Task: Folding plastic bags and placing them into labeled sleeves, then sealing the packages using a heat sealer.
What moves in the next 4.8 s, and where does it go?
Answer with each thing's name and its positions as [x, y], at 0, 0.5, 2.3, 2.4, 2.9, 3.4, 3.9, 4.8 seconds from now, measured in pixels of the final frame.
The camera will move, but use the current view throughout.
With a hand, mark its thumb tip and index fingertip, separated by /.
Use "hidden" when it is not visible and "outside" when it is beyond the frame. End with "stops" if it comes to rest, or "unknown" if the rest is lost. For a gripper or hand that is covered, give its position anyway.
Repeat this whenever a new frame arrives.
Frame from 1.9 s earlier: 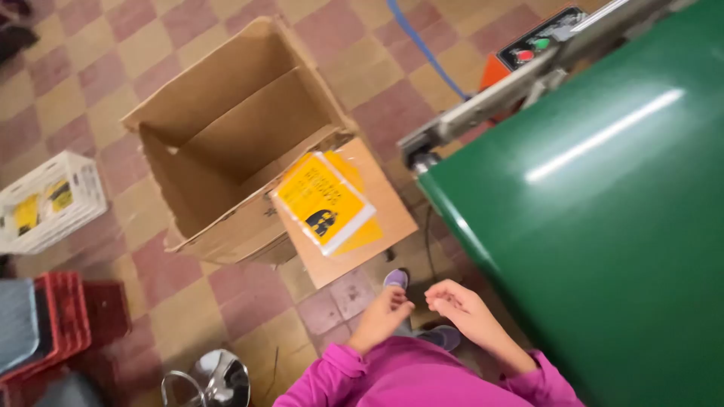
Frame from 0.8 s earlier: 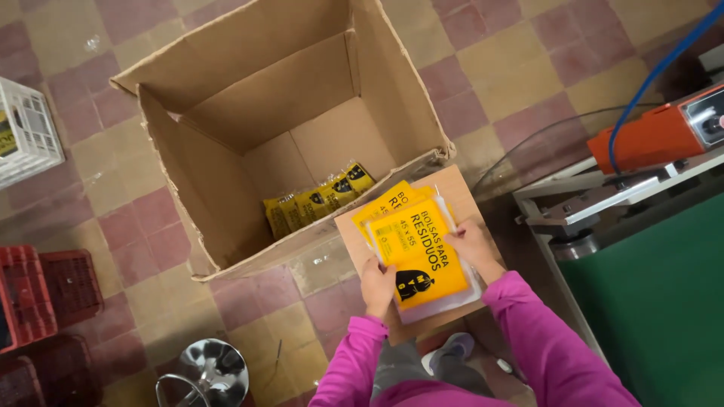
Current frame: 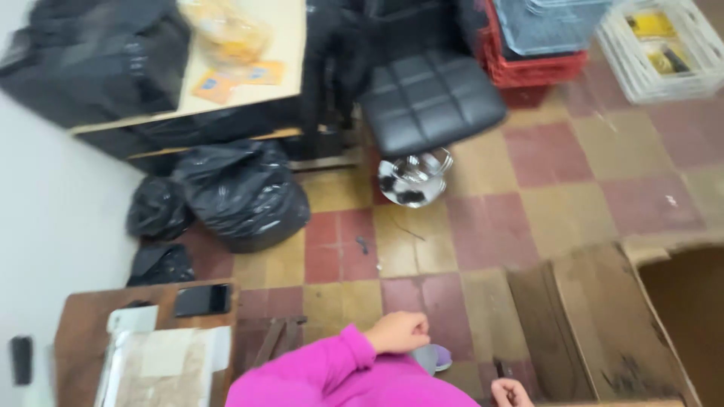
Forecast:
bundle of orange-yellow printed sleeves: [215, 86] [215, 86] [98, 245] [167, 261] [164, 376] outside outside outside
left hand: [426, 341]/[421, 333] [282, 330]/[282, 326] [116, 270]/[120, 283] [163, 274]/[176, 286] [209, 377]/[210, 377] outside outside outside
right hand: [494, 382]/[496, 380] [302, 294]/[303, 294] unknown

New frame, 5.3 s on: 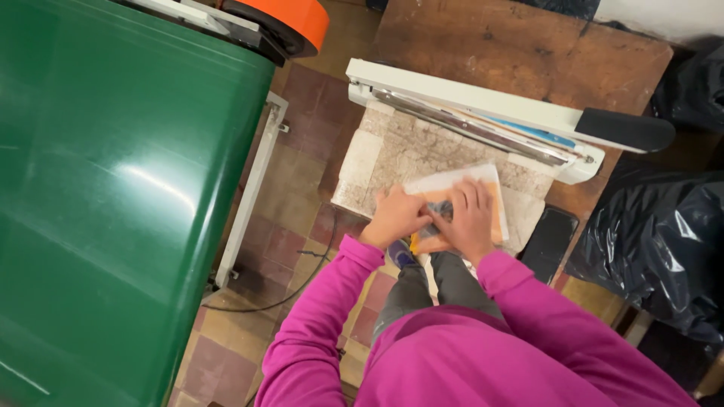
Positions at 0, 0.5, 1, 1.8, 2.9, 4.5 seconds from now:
bundle of orange-yellow printed sleeves: [455, 208] [450, 188] [450, 190] [431, 200] [412, 233] outside
yellow and clear plastic wrapper: hidden hidden hidden [380, 219] hidden outside
left hand: [429, 219]/[423, 215] [431, 211]/[428, 209] [427, 213]/[423, 212] [369, 248]/[362, 245] [375, 252]/[373, 250] outside
right hand: [431, 210]/[446, 186] [439, 199]/[450, 197] [435, 204]/[443, 202] [452, 200]/[475, 181] [436, 223]/[441, 212] outside

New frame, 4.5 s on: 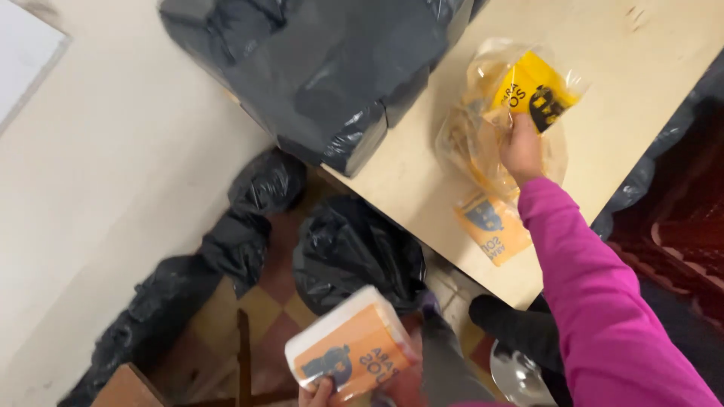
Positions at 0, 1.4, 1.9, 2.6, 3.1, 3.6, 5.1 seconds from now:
bundle of orange-yellow printed sleeves: [351, 350] [299, 229] [285, 368] outside outside outside outside
yellow and clear plastic wrapper: [534, 93] [365, 76] hidden hidden hidden hidden hidden
left hand: [327, 368]/[317, 347] [283, 238]/[288, 224] [280, 359]/[271, 348] outside outside outside outside
right hand: [511, 134]/[515, 117] [308, 232]/[304, 224] [288, 380]/[272, 371] outside outside outside outside

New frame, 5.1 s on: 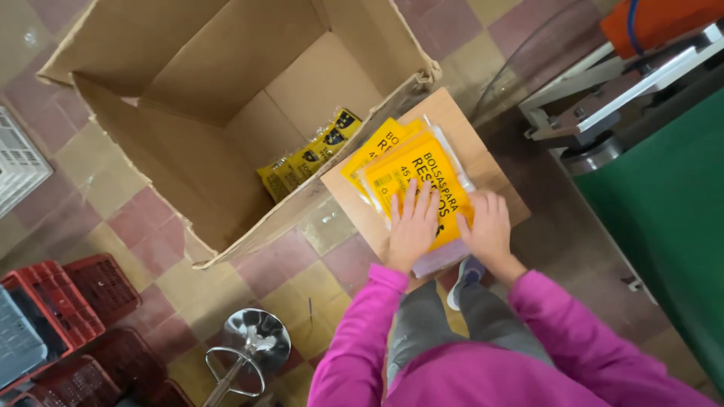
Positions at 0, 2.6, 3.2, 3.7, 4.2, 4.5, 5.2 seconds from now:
left hand: [432, 220]/[429, 193] outside outside outside outside outside outside
right hand: [458, 214]/[468, 192] [682, 362]/[673, 346] outside outside outside outside outside

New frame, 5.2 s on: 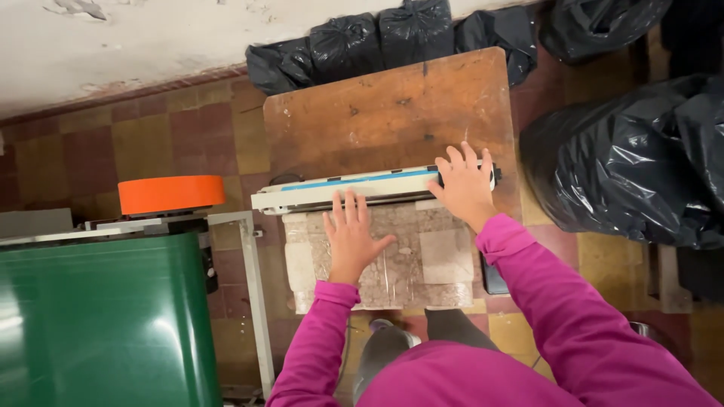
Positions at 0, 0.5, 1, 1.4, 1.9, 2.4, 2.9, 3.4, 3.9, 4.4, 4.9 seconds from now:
white heat sealer arm with black handle: [379, 188] [371, 187] [368, 188] [351, 206] hidden hidden hidden hidden hidden hidden hidden
left hand: [392, 238]/[359, 194] [394, 236]/[359, 193] [392, 236]/[357, 193] [385, 258]/[351, 219] outside outside outside outside outside outside outside

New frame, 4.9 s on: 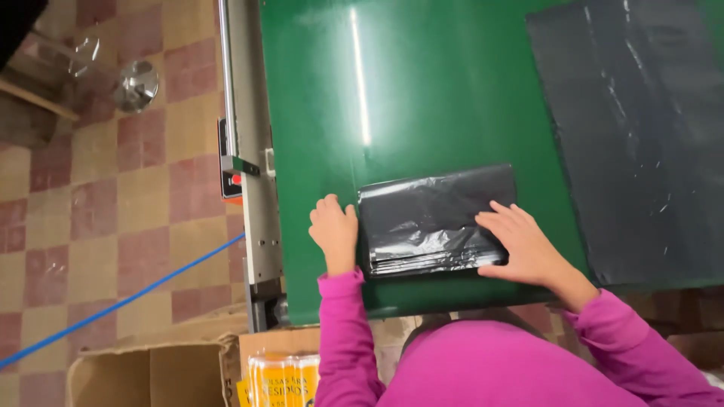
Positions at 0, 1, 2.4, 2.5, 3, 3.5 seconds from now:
glossy stack of black plastic bags: [438, 220] [469, 239] [439, 239] stops
matte stack of black plastic bags: [639, 141] [639, 141] [618, 134] [608, 135] [634, 124] [649, 159]
left hand: [354, 204]/[348, 197] [422, 222]/[436, 241] [566, 143]/[546, 132] [553, 148]/[537, 137] [554, 139]/[544, 135] [556, 129]/[547, 121]
right hand: [481, 258]/[474, 220] [477, 274]/[473, 265] [662, 85]/[714, 68] [644, 84]/[702, 62] [690, 61]/[695, 43] outside

